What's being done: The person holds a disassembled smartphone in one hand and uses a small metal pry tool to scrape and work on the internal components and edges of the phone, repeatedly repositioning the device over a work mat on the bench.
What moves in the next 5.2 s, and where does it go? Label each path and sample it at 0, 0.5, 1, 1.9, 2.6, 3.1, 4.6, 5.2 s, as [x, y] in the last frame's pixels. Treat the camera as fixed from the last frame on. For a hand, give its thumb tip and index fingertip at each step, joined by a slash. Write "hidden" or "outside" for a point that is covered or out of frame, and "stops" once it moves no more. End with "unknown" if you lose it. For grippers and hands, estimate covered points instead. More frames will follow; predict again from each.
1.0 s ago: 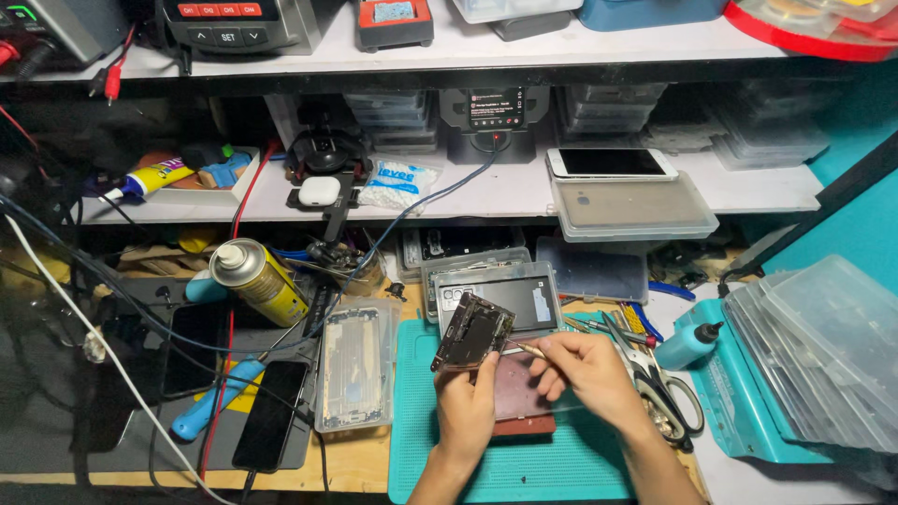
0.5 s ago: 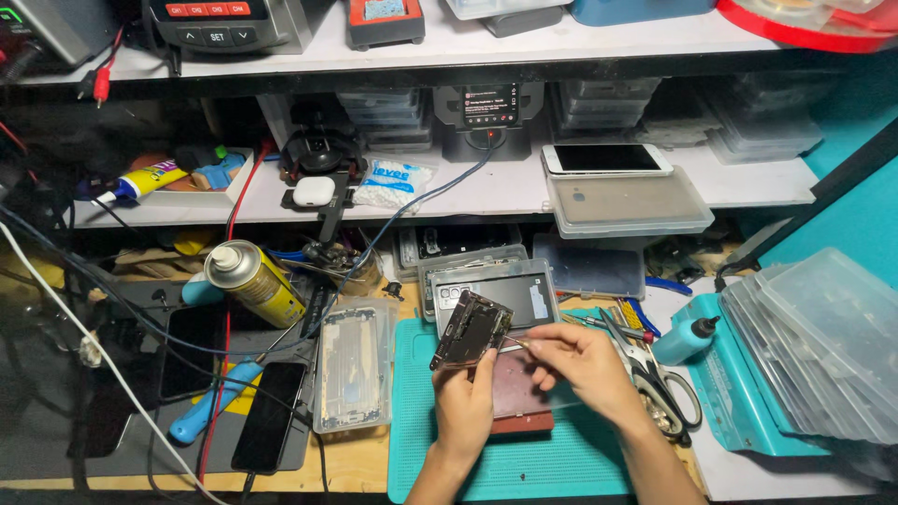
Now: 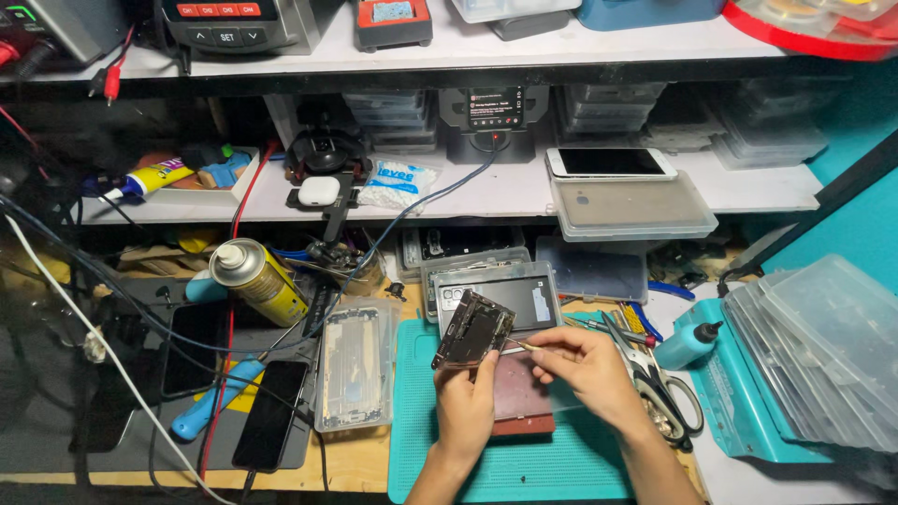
disassembled smartphone: [474, 331] [449, 329] [386, 333] [393, 337] [430, 331] [436, 332] [488, 351] [482, 343]
small metal pry tool: [537, 349] [532, 351] [548, 358] [542, 319] [536, 357] [538, 362] [539, 353] [536, 353]
left hand: [493, 353]/[496, 359] [473, 353]/[471, 379] [427, 351]/[432, 343] [428, 353]/[446, 350] [467, 354]/[478, 354] [471, 358]/[481, 362] [491, 356]/[487, 310] [494, 352]/[486, 319]
right hand: [538, 349]/[528, 340] [538, 358]/[524, 354] [544, 348]/[525, 327] [532, 338]/[529, 335] [528, 359]/[520, 342] [522, 361]/[513, 344] [537, 357]/[529, 349] [537, 351]/[527, 356]

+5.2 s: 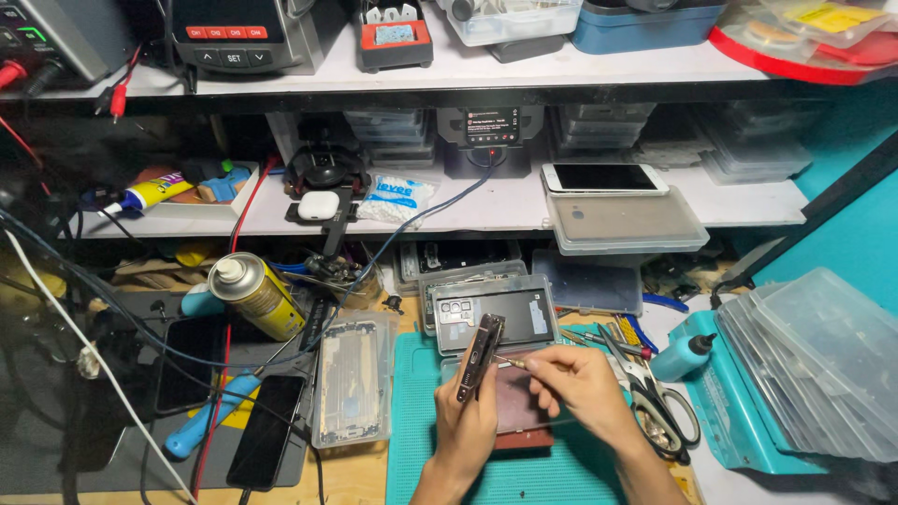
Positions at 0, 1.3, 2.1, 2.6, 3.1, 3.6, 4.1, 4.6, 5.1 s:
disassembled smartphone: [480, 356] [474, 352] [471, 347] [447, 338] [376, 349] [366, 353] [392, 350] [409, 348] [412, 347]
small metal pry tool: [533, 366] [533, 372] [531, 368] [533, 371] [540, 379] [541, 337] [534, 358] [525, 366] [525, 366]
left hand: [492, 365]/[484, 332] [489, 369]/[489, 368] [487, 367]/[488, 371] [469, 365]/[469, 375] [417, 365]/[430, 363] [404, 369]/[417, 355] [434, 369]/[448, 361] [450, 369]/[460, 368] [454, 369]/[464, 371]
right hand: [534, 364]/[525, 369] [528, 362]/[517, 370] [524, 365]/[512, 360] [530, 371]/[517, 364] [532, 371]/[513, 348] [526, 346]/[516, 348] [525, 368]/[526, 352] [518, 373]/[516, 364] [517, 372]/[516, 364]

